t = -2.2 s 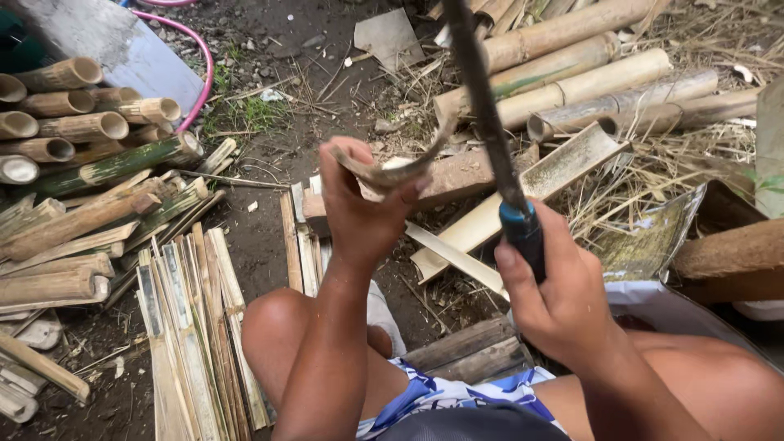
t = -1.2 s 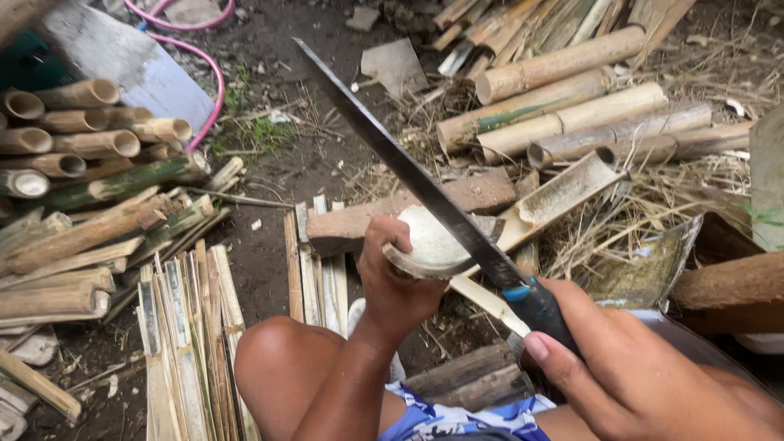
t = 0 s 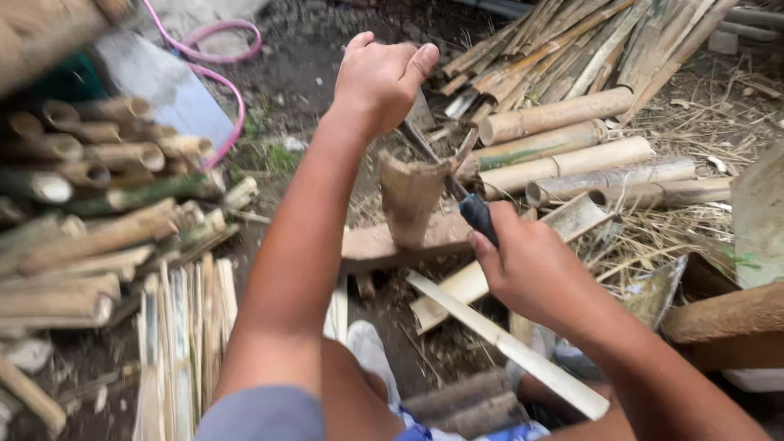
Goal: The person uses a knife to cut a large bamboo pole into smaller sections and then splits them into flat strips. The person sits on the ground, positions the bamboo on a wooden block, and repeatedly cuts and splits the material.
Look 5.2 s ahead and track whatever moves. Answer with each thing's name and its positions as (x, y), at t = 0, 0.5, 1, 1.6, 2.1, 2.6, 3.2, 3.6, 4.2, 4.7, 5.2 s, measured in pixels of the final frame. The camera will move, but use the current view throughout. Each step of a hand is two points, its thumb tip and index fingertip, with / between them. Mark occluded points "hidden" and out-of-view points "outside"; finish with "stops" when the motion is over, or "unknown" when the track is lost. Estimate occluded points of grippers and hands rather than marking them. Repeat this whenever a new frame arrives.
long knife with blue and black handle: (431, 157) (434, 183) (430, 193) (392, 186) (402, 219) (424, 244) (427, 261) (421, 259) (433, 261) (435, 218) (472, 233)
curved tan bamboo section: (412, 198) (405, 181) (405, 181) (362, 176) (385, 218) (409, 235) (416, 246) (412, 235) (340, 205) (405, 264) (456, 345)
narrow pale bamboo strip: hidden hidden hidden hidden hidden hidden hidden (526, 176) (508, 280) stops
left hand: (429, 48)/(412, 72) (384, 112)/(375, 129) (385, 135)/(376, 139) (387, 141)/(344, 140) (412, 121)/(399, 134) (410, 181)/(399, 179) (461, 118)/(458, 109) (471, 133)/(465, 130) (333, 181)/(292, 152) (417, 267)/(410, 256) (472, 388)/(461, 371)
right hand: (479, 252)/(490, 243) (452, 209)/(468, 205) (446, 219)/(460, 220) (392, 246)/(405, 234) (409, 257)/(419, 240) (436, 269)/(436, 248) (429, 272)/(441, 265) (421, 292)/(431, 291) (441, 316)/(446, 316) (466, 347)/(477, 308) (453, 311)/(448, 303)

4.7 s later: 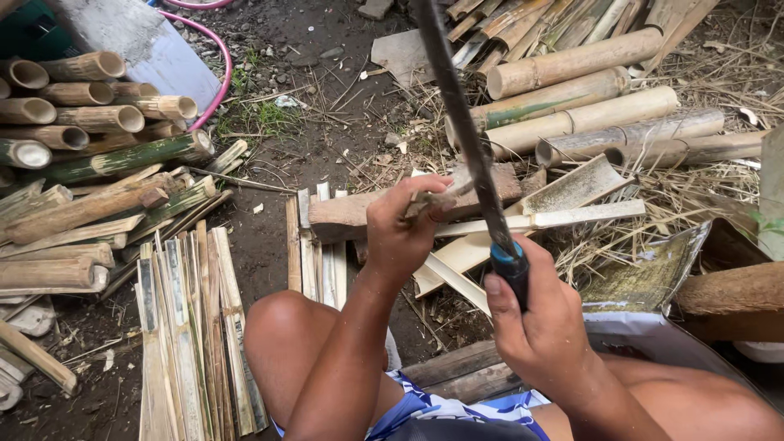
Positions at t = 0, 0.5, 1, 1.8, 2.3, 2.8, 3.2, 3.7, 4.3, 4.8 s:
long knife with blue and black handle: (472, 147) (502, 172) (502, 163) (481, 195) (483, 198) (493, 203) (492, 201) (488, 199) (482, 203) (513, 171)
curved tan bamboo section: (435, 198) (489, 280) (533, 284) (528, 336) (521, 324) (521, 323) (523, 327) (521, 324) (520, 325) (432, 171)
left hand: (448, 201)/(440, 190) (503, 322)/(495, 304) (563, 375)/(562, 329) (556, 327)/(521, 306) (555, 343)/(545, 320) (537, 339)/(539, 300) (533, 341)/(535, 303) (532, 345)/(531, 304) (526, 341)/(532, 310) (444, 187)/(447, 188)
right hand: (497, 284)/(511, 245) (477, 252)/(471, 244) (515, 179)/(462, 195) (474, 239)/(475, 242) (483, 246)/(483, 251) (492, 250)/(496, 264) (493, 251)/(494, 260) (494, 252)/(493, 257) (491, 257)/(487, 256) (495, 224)/(500, 217)

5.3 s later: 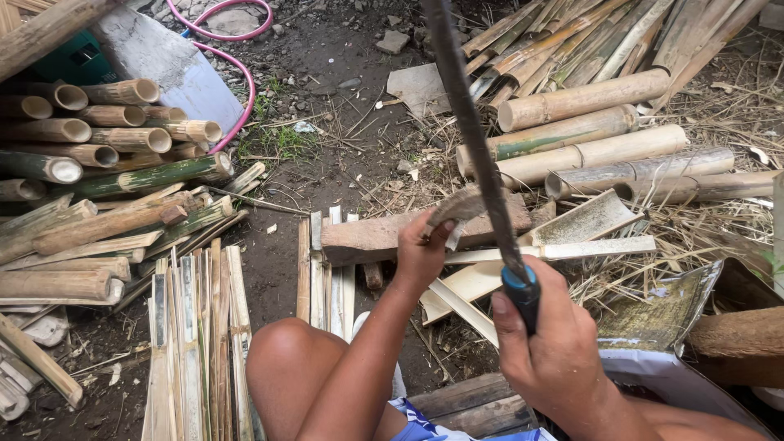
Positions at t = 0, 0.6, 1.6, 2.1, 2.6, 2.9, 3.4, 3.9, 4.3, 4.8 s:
long knife with blue and black handle: (480, 159) (453, 166) (470, 77) (451, 137) (427, 148) (431, 216) (419, 209) (438, 237) (398, 262) (398, 278)
curved tan bamboo section: (456, 211) (467, 230) (475, 166) (471, 147) (447, 119) (426, 158) (371, 143) (327, 122) (291, 201) (319, 269)
left hand: (450, 224)/(456, 219) (457, 231)/(457, 215) (378, 62)/(380, 45) (450, 19)/(420, 47) (408, 75)/(390, 95) (404, 141)/(393, 143) (385, 144)/(374, 149) (327, 109)/(302, 107) (278, 159)/(272, 155) (316, 236)/(314, 236)
right hand: (499, 303)/(516, 269) (497, 311)/(516, 275) (530, 202)/(551, 203) (493, 180)/(509, 179) (476, 190)/(491, 192) (459, 233)/(469, 229) (425, 234)/(436, 233) (450, 280)/(461, 277) (418, 298)/(430, 297) (423, 311)/(433, 310)

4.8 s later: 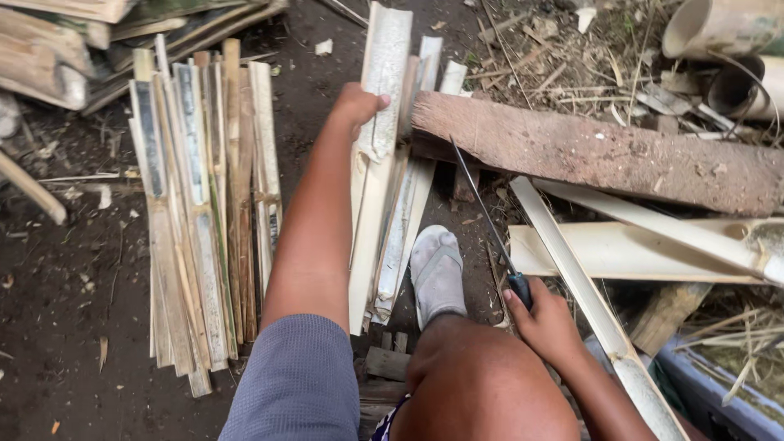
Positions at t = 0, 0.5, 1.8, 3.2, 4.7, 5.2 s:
long knife with blue and black handle: (489, 223) (585, 236) (775, 256) (779, 290) outside outside
pale hollow bamboo half: (686, 251) (686, 251) (686, 251) (736, 248) outside outside
narrow pale bamboo strip: (600, 312) (600, 312) (729, 254) hidden hidden hidden
narrow pale bamboo strip: (698, 239) (698, 239) (750, 252) hidden hidden hidden
left hand: (387, 98)/(382, 93) (515, 197)/(522, 188) (627, 240)/(655, 215) (599, 275)/(605, 252) outside outside
right hand: (508, 291)/(519, 289) (565, 312)/(574, 313) (686, 350)/(687, 344) (705, 350)/(702, 355) outside outside

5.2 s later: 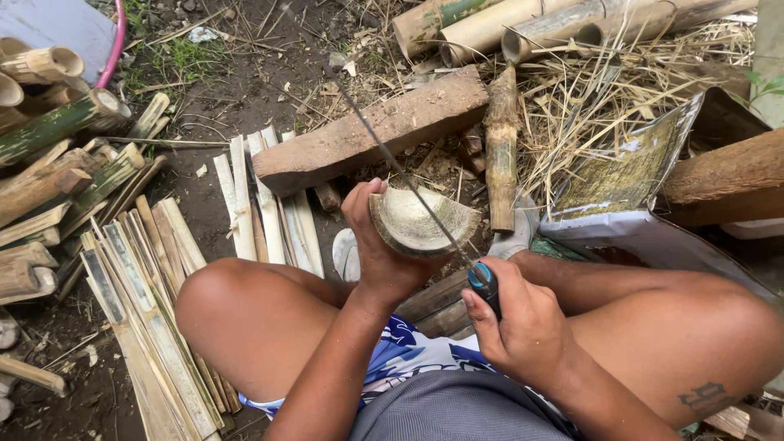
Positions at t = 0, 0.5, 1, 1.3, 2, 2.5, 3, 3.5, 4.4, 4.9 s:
long knife with blue and black handle: (416, 196) (401, 179) (391, 165) (406, 157) (382, 123) (429, 151) (426, 177) (426, 181) (472, 196) (390, 143)
pale hollow bamboo half: (423, 223) (426, 209) (426, 201) (413, 193) (395, 156) (393, 139) (390, 156) (386, 126) (335, 152) (395, 203)
narrow pale bamboo strip: hidden hidden hidden hidden hidden hidden hidden (426, 126) (541, 129) (541, 129)
left hand: (452, 239)/(376, 183) (457, 238)/(377, 182) (414, 235)/(338, 156) (408, 13)/outside outside (362, 62)/(352, 76) (352, 112)/(343, 107) (411, 127)/(355, 85) (368, 154)/(306, 151) (430, 206)/(371, 197)
right hand: (468, 293)/(481, 263) (477, 295)/(490, 256) (474, 276)/(489, 247) (468, 254)/(482, 239) (452, 187)/(468, 175) (448, 173)/(463, 165) (427, 192)/(442, 185) (430, 206)/(436, 203) (481, 219)/(496, 222) (458, 266)/(467, 231)

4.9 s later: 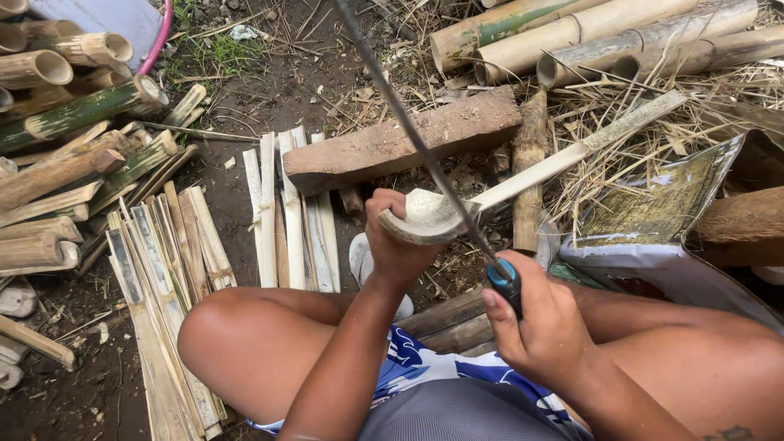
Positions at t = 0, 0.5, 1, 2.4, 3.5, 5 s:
long knife with blue and black handle: (429, 159) (401, 163) (391, 146) (409, 154) (489, 210) (392, 169)
pale hollow bamboo half: (426, 218) (441, 218) (445, 232) (434, 177) (473, 113) (436, 228)
narrow tan bamboo strip: hidden hidden hidden hidden (609, 203) (537, 143)
left hand: (459, 224)/(402, 210) (457, 228)/(413, 218) (458, 235)/(408, 226) (322, 91)/(325, 71) (515, 134)/(474, 108) (438, 234)/(438, 208)
right hand: (487, 289)/(499, 255) (484, 293)/(500, 258) (484, 287)/(496, 256) (485, 211)/(488, 195) (488, 230)/(495, 231) (462, 288)/(473, 262)

